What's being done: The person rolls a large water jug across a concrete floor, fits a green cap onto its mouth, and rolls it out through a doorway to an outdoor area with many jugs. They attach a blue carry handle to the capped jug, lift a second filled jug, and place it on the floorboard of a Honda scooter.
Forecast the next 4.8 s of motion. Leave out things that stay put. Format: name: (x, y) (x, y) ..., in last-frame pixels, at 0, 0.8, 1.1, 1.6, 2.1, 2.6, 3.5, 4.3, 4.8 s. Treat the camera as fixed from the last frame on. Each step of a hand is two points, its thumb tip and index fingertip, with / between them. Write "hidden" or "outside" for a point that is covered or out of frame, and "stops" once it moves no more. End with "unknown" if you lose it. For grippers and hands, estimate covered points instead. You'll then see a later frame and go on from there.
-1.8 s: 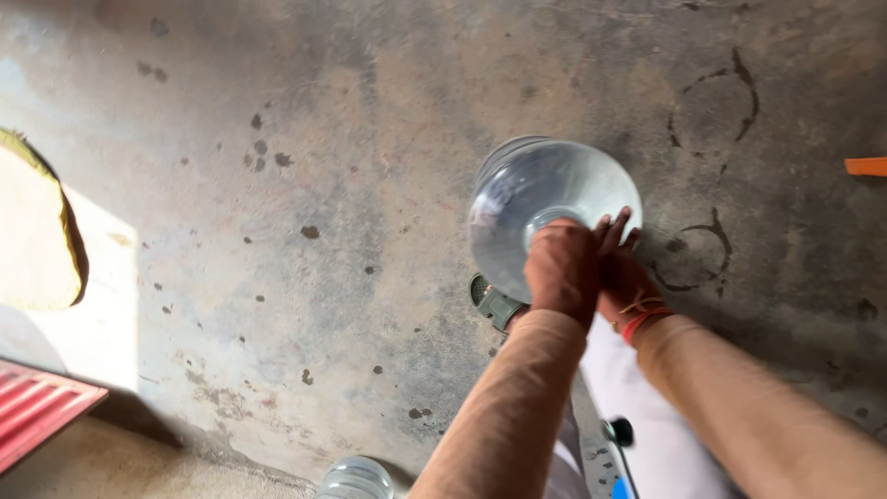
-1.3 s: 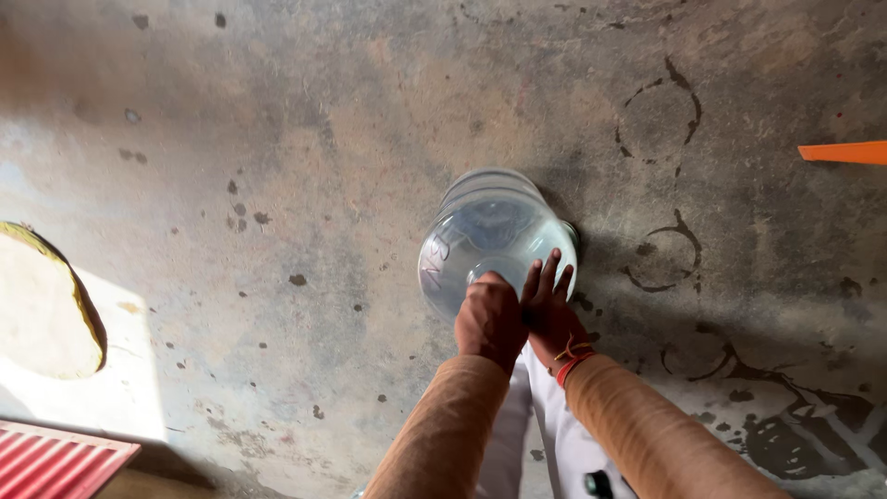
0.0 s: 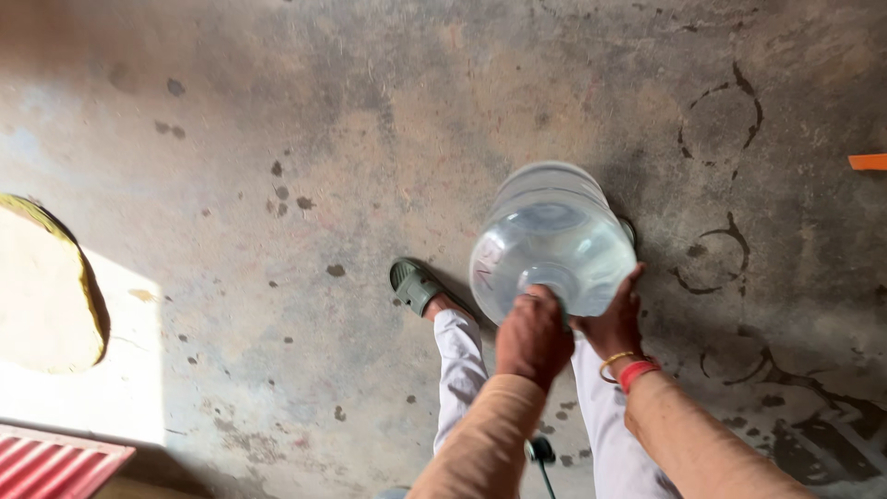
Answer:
large clear water jug marked BN with green cap: (552, 247) (443, 212) (413, 210) (344, 164) (355, 162) (358, 149) (364, 156) (357, 197) (364, 213)
left hand: (571, 319)/(533, 301) (445, 333)/(476, 314) (419, 296)/(454, 260) (365, 198)/(391, 183) (366, 266)/(382, 265) (347, 195)/(357, 179) (395, 242)/(396, 158) (375, 279)/(355, 251) (366, 324)/(353, 325)
right hand: (563, 313)/(647, 253) (433, 325)/(422, 303) (426, 307)/(426, 292) (308, 189)/(299, 167) (353, 181)/(346, 145) (351, 188)/(344, 158) (364, 171)/(363, 126) (366, 285)/(345, 244) (375, 303)/(433, 247)

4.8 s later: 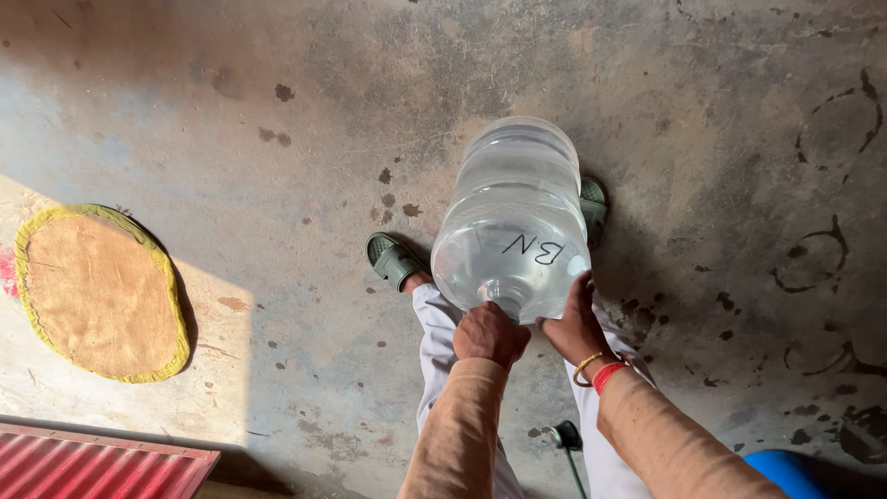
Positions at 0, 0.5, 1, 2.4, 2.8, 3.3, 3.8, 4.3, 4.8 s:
large clear water jug marked BN with green cap: (514, 222) (459, 183) (381, 169) (385, 159) (396, 157) (398, 152) (375, 181) (273, 171) (143, 157)
left hand: (520, 332)/(500, 332) (466, 230)/(469, 255) (340, 176)/(384, 172) (350, 221)/(326, 169) (434, 206)/(426, 163) (437, 206)/(395, 141) (368, 250)/(334, 241) (290, 267)/(324, 249) (106, 161)/(134, 122)
right hand: (530, 311)/(589, 257) (506, 238)/(471, 197) (473, 268)/(451, 208) (383, 180)/(442, 157) (406, 209)/(410, 166) (443, 197)/(493, 146) (411, 252)/(479, 219) (249, 269)/(211, 241) (127, 200)/(129, 167)

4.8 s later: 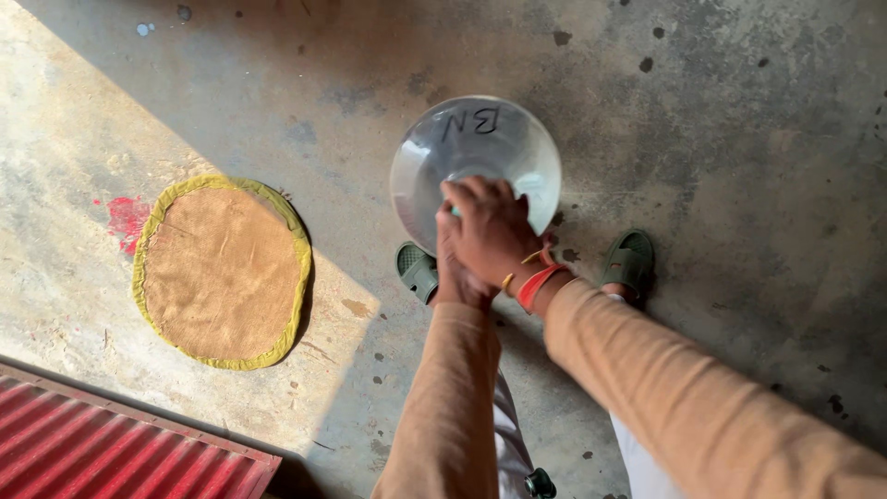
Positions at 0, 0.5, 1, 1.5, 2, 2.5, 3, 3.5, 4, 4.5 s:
large clear water jug marked BN with green cap: (475, 176) (482, 157) (485, 160) (486, 154) (490, 153) (452, 182) (394, 185) (226, 132) (252, 136) (272, 140)
left hand: (446, 173)/(489, 144) (417, 280)/(427, 280) (407, 226)/(409, 224) (458, 215)/(449, 148) (493, 184)/(492, 143) (433, 235)/(422, 206) (402, 302)/(405, 317) (211, 162)/(217, 133) (268, 247)/(284, 254) (232, 163)/(250, 171)
right hand: (438, 211)/(442, 179) (463, 160)/(485, 119) (487, 187)/(484, 152) (452, 216)/(471, 118) (508, 227)/(583, 180) (446, 231)/(541, 221) (371, 255)/(392, 187) (187, 181)/(191, 171) (244, 163)/(262, 125) (263, 172)/(299, 132)

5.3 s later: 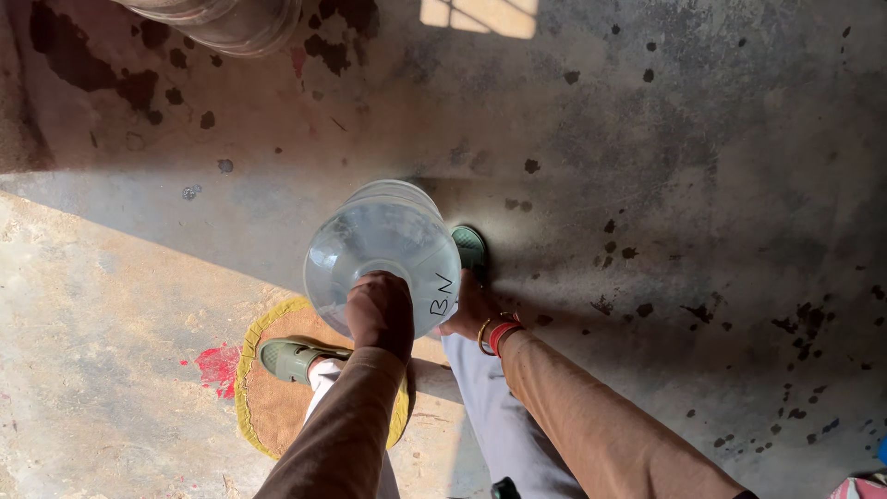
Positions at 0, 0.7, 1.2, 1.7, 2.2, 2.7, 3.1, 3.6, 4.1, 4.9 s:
large clear water jug marked BN with green cap: (383, 261) (367, 280) (269, 301) (191, 340) (88, 350) (105, 342) (93, 350) (109, 336) (111, 336) (51, 365)
left hand: (383, 295)/(375, 293) (368, 342)/(354, 333) (304, 397)/(324, 381) (228, 401)/(242, 356) (152, 386)/(174, 374) (131, 425)/(151, 416) (99, 420)/(33, 404) (145, 391)/(114, 351) (157, 371)/(93, 338) (76, 462)/(83, 462)
right hand: (433, 331)/(455, 276) (413, 334)/(461, 272) (283, 398)/(232, 383) (264, 418)/(259, 401) (104, 396)/(78, 385) (136, 366)/(92, 357) (129, 378)/(60, 351) (186, 362)/(122, 336) (135, 366)/(167, 268) (38, 446)/outside

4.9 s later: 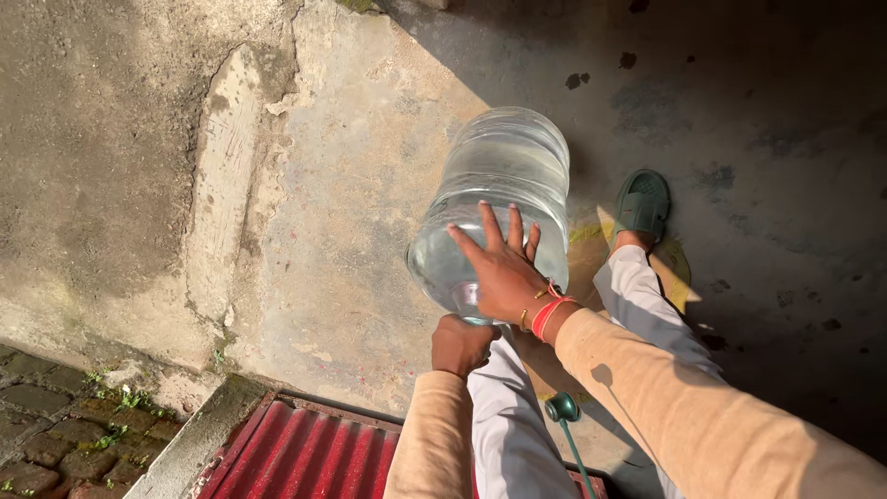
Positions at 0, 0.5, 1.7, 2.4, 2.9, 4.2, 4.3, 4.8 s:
large clear water jug marked BN with green cap: (496, 216) (430, 231) (381, 209) (375, 208) (380, 209) (224, 187) (202, 185) (137, 159)
left hand: (503, 319)/(475, 320) (420, 305)/(458, 273) (346, 253)/(368, 249) (424, 250)/(366, 229) (368, 241)/(333, 205) (188, 237)/(244, 225) (144, 212)/(208, 198) (99, 218)/(143, 213)
right hand: (475, 292)/(451, 228) (436, 332)/(429, 321) (345, 243)/(333, 213) (382, 248)/(376, 219) (361, 245)/(439, 173) (121, 271)/(153, 266) (96, 252)/(127, 246) (49, 219)/outside

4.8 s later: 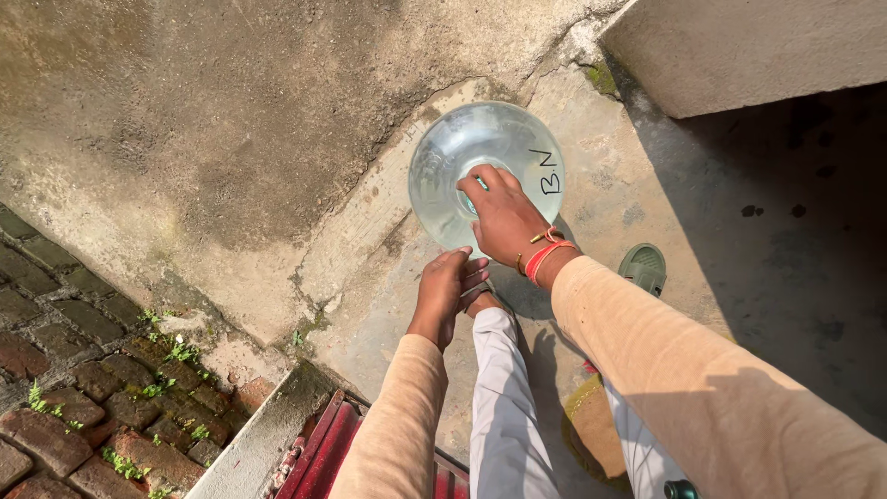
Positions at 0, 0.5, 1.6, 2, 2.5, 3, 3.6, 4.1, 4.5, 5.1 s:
large clear water jug marked BN with green cap: (485, 177) (482, 182) (482, 182) (482, 182) (482, 182) (482, 182) (482, 182) (484, 170) (477, 176) (419, 113)
left hand: (474, 224)/(491, 227) (429, 345)/(416, 323) (526, 367)/(490, 314) (520, 431)/(480, 375) (443, 431)/(420, 376) (283, 384)/(281, 337) (342, 286)/(346, 254) (371, 204)/(377, 193) (291, 171)/(302, 167) (285, 111)/(295, 112)
right hand: (448, 214)/(429, 166) (528, 308)/(529, 296) (637, 401)/(624, 339) (603, 436)/(587, 370) (507, 437)/(508, 365) (385, 399)/(407, 364) (510, 241)/(476, 279) (495, 144)/(480, 162) (476, 163)/(468, 179) (367, 88)/(379, 105)

